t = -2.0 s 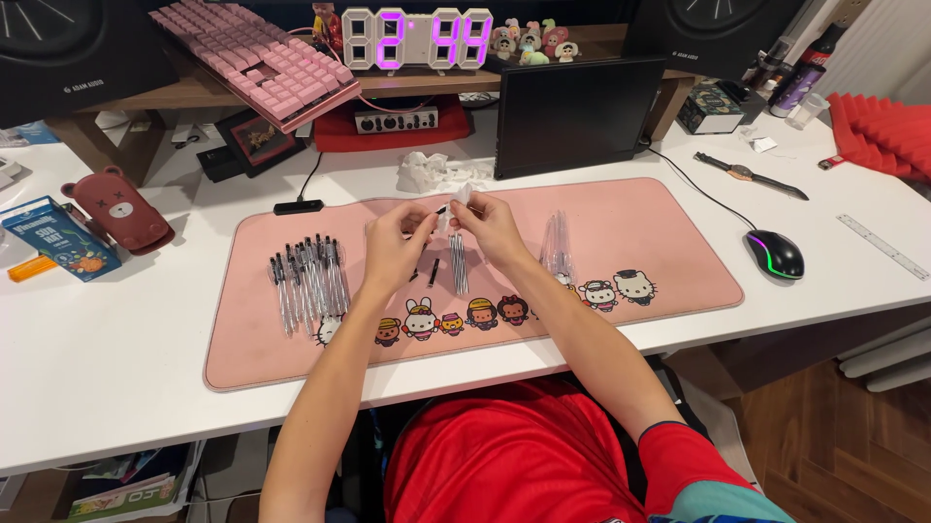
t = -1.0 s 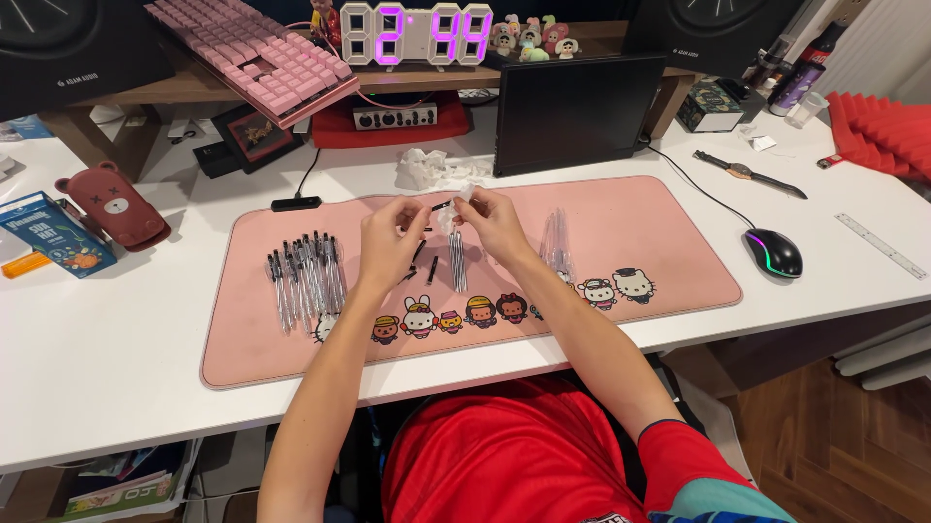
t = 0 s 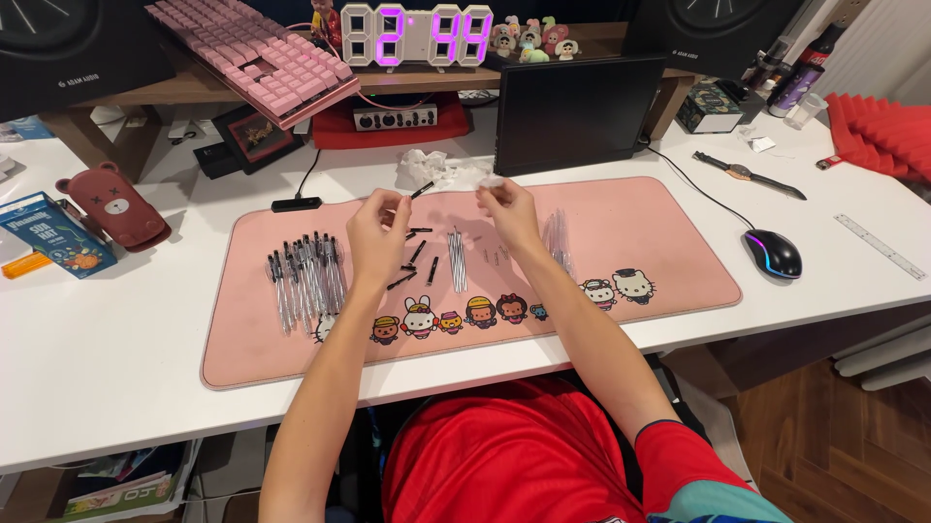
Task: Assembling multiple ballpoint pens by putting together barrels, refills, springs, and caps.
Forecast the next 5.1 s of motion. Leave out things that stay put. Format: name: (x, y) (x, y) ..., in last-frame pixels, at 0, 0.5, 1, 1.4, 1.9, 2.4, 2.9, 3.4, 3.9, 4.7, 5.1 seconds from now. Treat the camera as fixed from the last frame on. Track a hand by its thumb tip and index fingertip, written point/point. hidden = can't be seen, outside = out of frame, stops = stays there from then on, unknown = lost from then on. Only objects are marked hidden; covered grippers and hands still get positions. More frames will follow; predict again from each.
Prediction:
black pen clicker piece: (422, 190) (430, 207) (436, 219) (455, 195) (466, 189) (463, 192) (465, 197) (464, 198) (457, 206) (458, 201) (450, 193)
clear pen barrel with refill: hidden hidden hidden hidden (380, 220) (434, 245) (433, 241) stops
left hand: (405, 199)/(406, 205) (418, 214)/(415, 207) (433, 229)/(437, 209) (375, 222)/(374, 210) (382, 237)/(373, 229) (439, 241)/(447, 227) (441, 239)/(447, 226) (441, 240)/(445, 226) (437, 238)/(442, 227) (441, 240)/(447, 232) (440, 234)/(444, 225)
right hand: (476, 191)/(480, 180) (449, 203)/(447, 183) (441, 220)/(434, 212) (458, 200)/(454, 190) (464, 197)/(457, 185) (478, 179)/(477, 173) (476, 182)/(475, 172) (472, 185)/(471, 175) (456, 198)/(457, 187) (467, 190)/(462, 181) (438, 219)/(449, 178)

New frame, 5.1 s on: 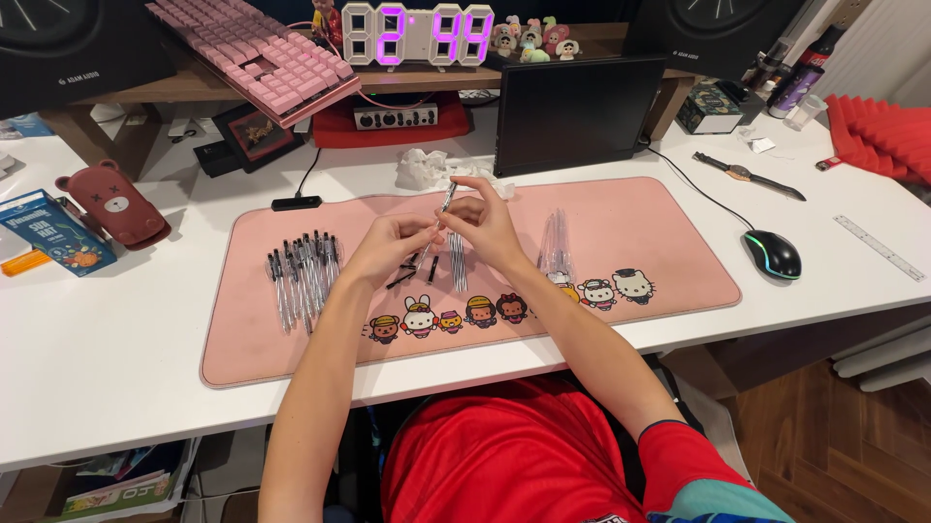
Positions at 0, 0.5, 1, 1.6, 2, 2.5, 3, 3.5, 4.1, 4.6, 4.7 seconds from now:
black pen clicker piece: (451, 192) (456, 193) (456, 191) (455, 195) (464, 191) (458, 186) (426, 208) (416, 223) (390, 170) (355, 191) (326, 187)
clear pen barrel with refill: (435, 234) (437, 235) (435, 233) (438, 235) (435, 226) (417, 181) (383, 188) (448, 204) (421, 197) (356, 231) (325, 222)
left hand: (441, 232)/(445, 224) (445, 234)/(447, 225) (441, 234)/(445, 226) (444, 234)/(446, 226) (432, 221)/(442, 210) (374, 181)/(401, 180) (403, 190)/(413, 189) (414, 201)/(432, 215) (378, 180)/(389, 163) (363, 179)/(364, 168) (334, 186)/(328, 168)
right hand: (439, 218)/(451, 177) (448, 205)/(456, 171) (447, 206)/(453, 175) (447, 209)/(459, 172) (453, 201)/(464, 179) (473, 184)/(475, 182) (445, 209)/(452, 216) (473, 182)/(466, 191) (443, 214)/(440, 215) (410, 315)/(402, 310) (427, 332)/(422, 326)

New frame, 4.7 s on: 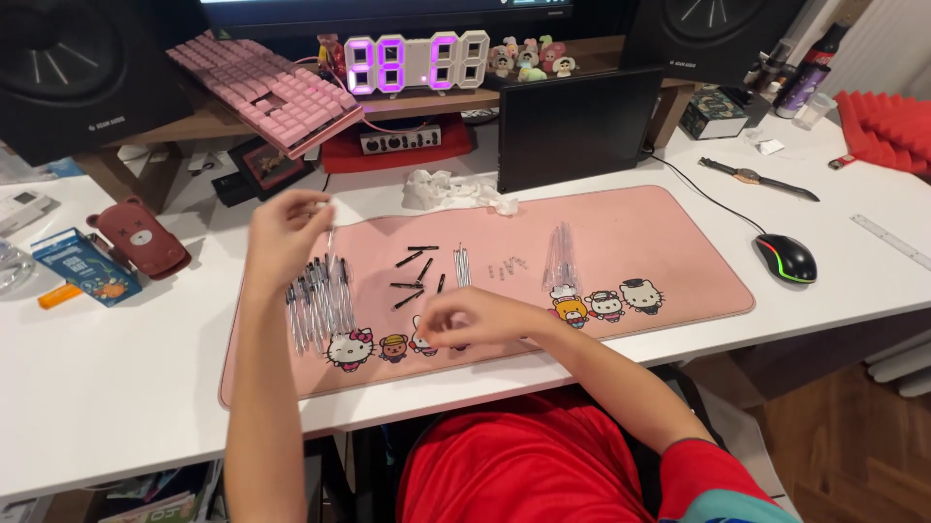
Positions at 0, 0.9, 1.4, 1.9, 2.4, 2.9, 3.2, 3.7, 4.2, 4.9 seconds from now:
crumpled white tissue: (502, 203) (502, 203) (502, 203) (502, 203) (502, 203) (498, 195) (501, 191) (461, 217) (452, 220) (479, 188)
empty clear pen barrel: hidden hidden hidden (567, 221) (443, 197) (421, 197) (416, 193) (458, 203) (464, 197) (476, 195)
left hand: (337, 211)/(330, 194) (322, 254)/(309, 248) (383, 213)/(371, 216) (443, 223)/(433, 225) (439, 218)/(442, 217) (420, 212)/(427, 211) (417, 211)/(424, 210) (449, 223)/(451, 227) (450, 216)/(458, 228) (465, 226)/(463, 229)
right hand: (428, 349)/(424, 343) (571, 249)/(585, 257) (565, 256)/(582, 256) (557, 231)/(575, 235) (444, 205)/(447, 200) (505, 206)/(500, 190) (498, 200)/(498, 180) (463, 205)/(458, 194) (456, 213)/(449, 214) (480, 187)/(472, 191)

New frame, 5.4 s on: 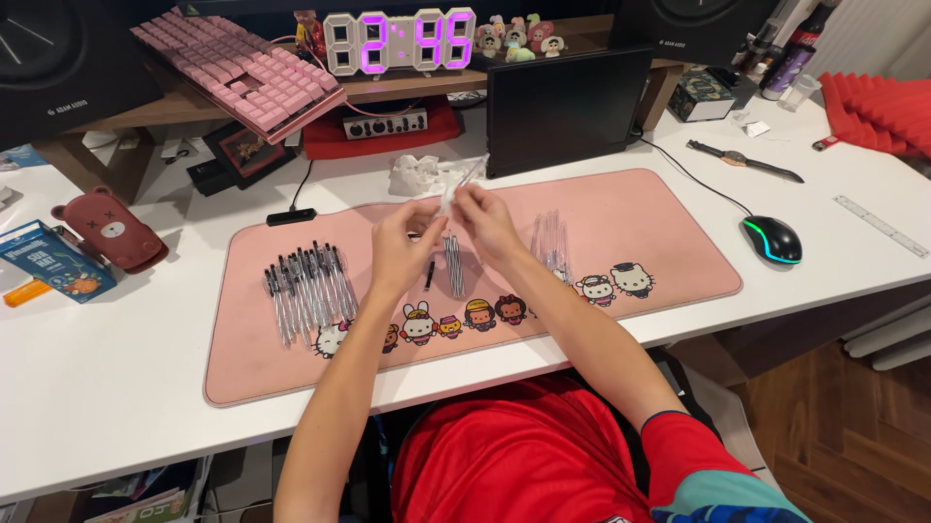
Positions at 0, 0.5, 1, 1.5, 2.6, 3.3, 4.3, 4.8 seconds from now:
crumpled white tissue: (452, 193) (449, 198) (456, 188) (456, 187) (446, 195) (441, 206) (438, 243) (440, 238)
empty clear pen barrel: (457, 189) (436, 227) (425, 197) (431, 197) (446, 201) (445, 202) (416, 215) (419, 208)
left hand: (444, 219)/(438, 210) (449, 222)/(443, 206) (423, 202)/(420, 194) (427, 209)/(420, 190) (441, 220)/(429, 212) (443, 220)/(429, 216) (397, 186)/(401, 188) (417, 195)/(421, 195)
right hand: (455, 190)/(451, 192) (454, 192)/(443, 198) (460, 195)/(454, 197) (461, 190)/(453, 190) (450, 197)/(443, 200) (442, 203)/(435, 207) (436, 232)/(442, 249) (436, 224)/(438, 244)

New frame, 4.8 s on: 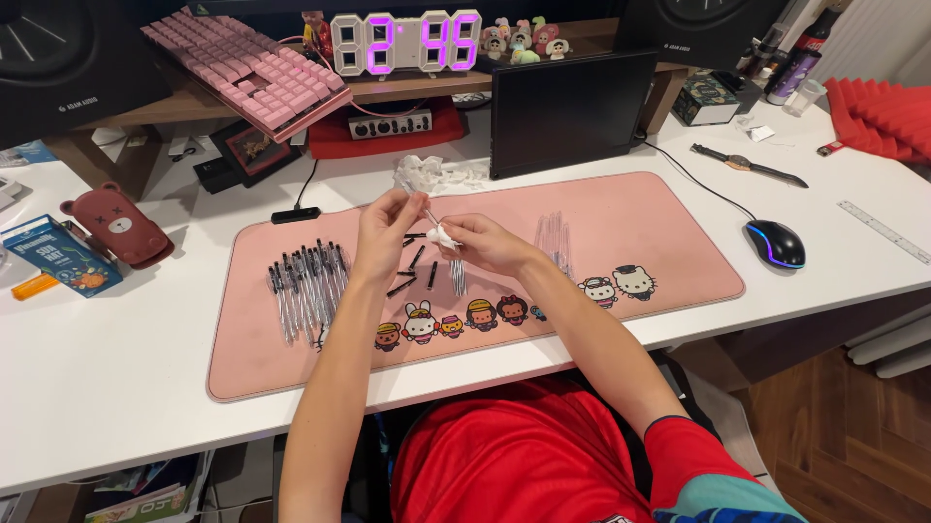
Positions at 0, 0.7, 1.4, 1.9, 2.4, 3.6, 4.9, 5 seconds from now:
crumpled white tissue: (442, 237) (457, 220) (464, 200) (460, 183) stops
empty clear pen barrel: (422, 208) (301, 184) (320, 204) (343, 178) (377, 208) (444, 233) (428, 224) (423, 227)
left hand: (420, 194)/(425, 194) (309, 175)/(298, 166) (315, 193)/(302, 165) (341, 162)/(335, 142) (375, 187)/(381, 171) (445, 227)/(457, 222) (431, 212)/(437, 198) (425, 210)/(429, 195)
right hand: (439, 224)/(441, 243) (454, 215)/(447, 223) (468, 208)/(475, 184) (485, 253)/(494, 253) (473, 250)/(481, 254) (475, 187)/(475, 182) (458, 206)/(446, 184) (457, 206)/(448, 176)

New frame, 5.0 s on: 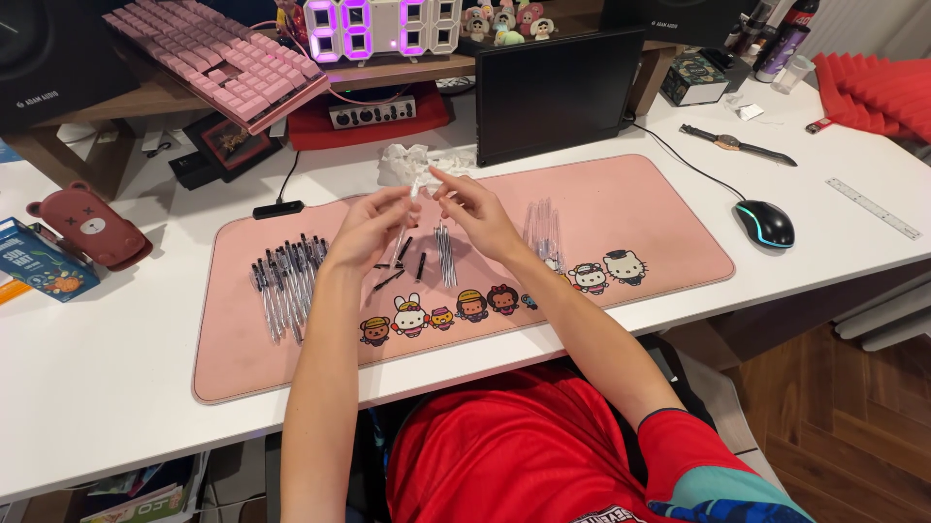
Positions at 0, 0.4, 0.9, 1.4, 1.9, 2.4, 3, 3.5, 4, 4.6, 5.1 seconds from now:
crumpled white tissue: (447, 170) (450, 178) (451, 176) (420, 193) (419, 206) (417, 214) (422, 222) (426, 206) (446, 173) (427, 183) (438, 181)
empty clear pen barrel: (407, 221) (405, 204) (394, 211) (409, 204) (412, 201) (412, 201) (394, 192) (347, 163) (423, 199) (417, 196) (415, 193)
left hand: (408, 203)/(412, 188) (406, 197)/(404, 187) (390, 188)/(389, 181) (411, 190)/(402, 181) (421, 198)/(408, 186) (417, 195)/(413, 184) (384, 177)/(382, 163) (347, 169)/(349, 150) (422, 202)/(415, 186) (430, 206)/(419, 194) (433, 210)/(412, 195)
right hand: (441, 199)/(430, 168) (465, 185)/(458, 165) (452, 199)/(454, 192) (424, 201)/(428, 181) (415, 215)/(409, 200) (418, 212)/(406, 212) (417, 217)/(411, 230) (422, 201)/(411, 201) (444, 176)/(437, 165) (436, 180)/(430, 165) (444, 174)/(438, 169)

